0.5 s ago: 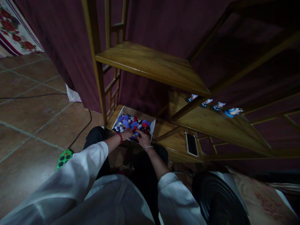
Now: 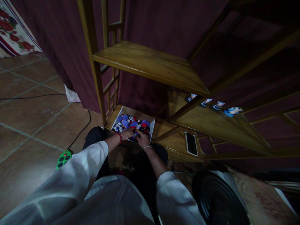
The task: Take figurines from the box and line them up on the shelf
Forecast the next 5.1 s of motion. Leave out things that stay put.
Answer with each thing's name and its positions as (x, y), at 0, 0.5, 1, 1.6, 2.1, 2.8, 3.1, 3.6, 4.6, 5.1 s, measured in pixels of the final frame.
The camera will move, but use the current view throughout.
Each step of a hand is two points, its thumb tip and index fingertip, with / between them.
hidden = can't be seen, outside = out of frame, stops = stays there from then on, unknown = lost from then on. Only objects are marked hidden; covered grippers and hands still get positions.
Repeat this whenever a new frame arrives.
left hand: (135, 134)/(138, 132) (132, 136)/(135, 133) (129, 134)/(134, 133) (130, 136)/(132, 134) (131, 135)/(131, 134) (130, 134)/(130, 134) (130, 133)/(130, 134) (131, 134)/(132, 133) (132, 133)/(134, 132) (135, 133)/(137, 132)
right hand: (135, 136)/(134, 131) (134, 136)/(132, 132) (133, 136)/(131, 133) (134, 136)/(132, 133) (134, 136)/(132, 133) (136, 135)/(132, 133) (136, 135)/(132, 133) (135, 135)/(132, 132) (138, 134)/(135, 128) (140, 133)/(139, 128)

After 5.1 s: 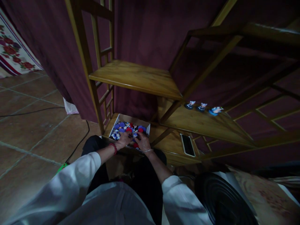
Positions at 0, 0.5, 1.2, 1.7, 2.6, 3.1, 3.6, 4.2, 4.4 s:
small white figurine with purple base: (135, 135) (139, 134) (150, 138) (165, 142) (189, 133) (192, 124) (188, 114) (182, 109) (181, 108)
left hand: (132, 138)/(133, 137) (136, 137)/(136, 137) (146, 143)/(148, 139) (160, 146)/(162, 142) (181, 136)/(184, 134) (182, 129)/(189, 126) (181, 125)/(187, 119) (180, 123)/(186, 114) (182, 122)/(188, 114)
right hand: (136, 138)/(135, 133) (139, 138)/(139, 135) (148, 144)/(149, 139) (162, 149)/(164, 141) (187, 141)/(188, 132) (189, 130)/(191, 123) (186, 119)/(187, 115) (180, 112)/(182, 109) (179, 111)/(181, 108)

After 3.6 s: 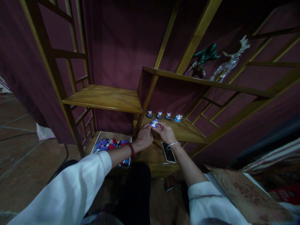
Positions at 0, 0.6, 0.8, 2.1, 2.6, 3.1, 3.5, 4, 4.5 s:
small white figurine with purple base: (154, 124) (151, 120) (150, 119) stops
left hand: (150, 134)/(154, 128) (150, 132)/(154, 124) (151, 131)/(155, 123) (150, 128)/(153, 122) unknown
right hand: (153, 128)/(155, 124) (149, 122)/(151, 120) stops

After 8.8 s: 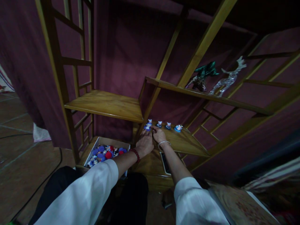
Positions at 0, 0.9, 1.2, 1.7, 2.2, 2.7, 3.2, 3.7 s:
left hand: (150, 140)/(153, 134) (151, 140)/(152, 134) (150, 141)/(152, 135) (150, 143)/(153, 137) (150, 147)/(153, 141) (147, 154)/(152, 146) (142, 160)/(147, 152) (134, 166)/(139, 160)
right hand: (154, 131)/(150, 127) (154, 131)/(150, 127) (155, 131)/(151, 128) (153, 133)/(150, 130) (153, 139)/(150, 136) (151, 146)/(147, 142) (146, 154)/(142, 149) (138, 160)/(134, 155)

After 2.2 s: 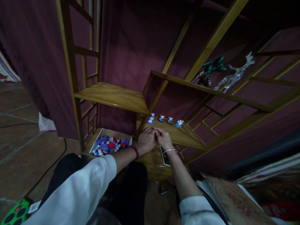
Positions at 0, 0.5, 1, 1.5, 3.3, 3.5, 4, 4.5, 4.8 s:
left hand: (153, 138)/(156, 133) (150, 144)/(155, 137) (146, 149)/(150, 142) (137, 154)/(142, 150) unknown
right hand: (156, 131)/(153, 129) (154, 137)/(150, 134) (150, 144)/(146, 139) (141, 150)/(137, 145) (122, 159)/(118, 157) stops

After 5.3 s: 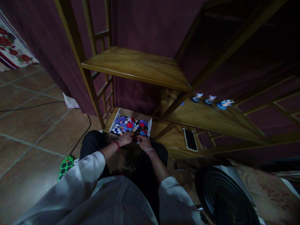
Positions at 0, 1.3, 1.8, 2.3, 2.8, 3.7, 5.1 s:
small black and white figurine: hidden hidden hidden (125, 127) (128, 129) (131, 130) (133, 132)
left hand: (131, 137)/(134, 137) (127, 132)/(127, 127) (127, 132)/(128, 127) (127, 131)/(128, 127) (128, 127)/(128, 126) (130, 128)/(131, 130) (131, 133)/(131, 133)
right hand: (138, 139)/(135, 137) (137, 138)/(134, 137) (139, 135)/(136, 132) (136, 134)/(133, 131) (134, 134)/(132, 129) (134, 132)/(134, 129) (137, 131)/(137, 129)

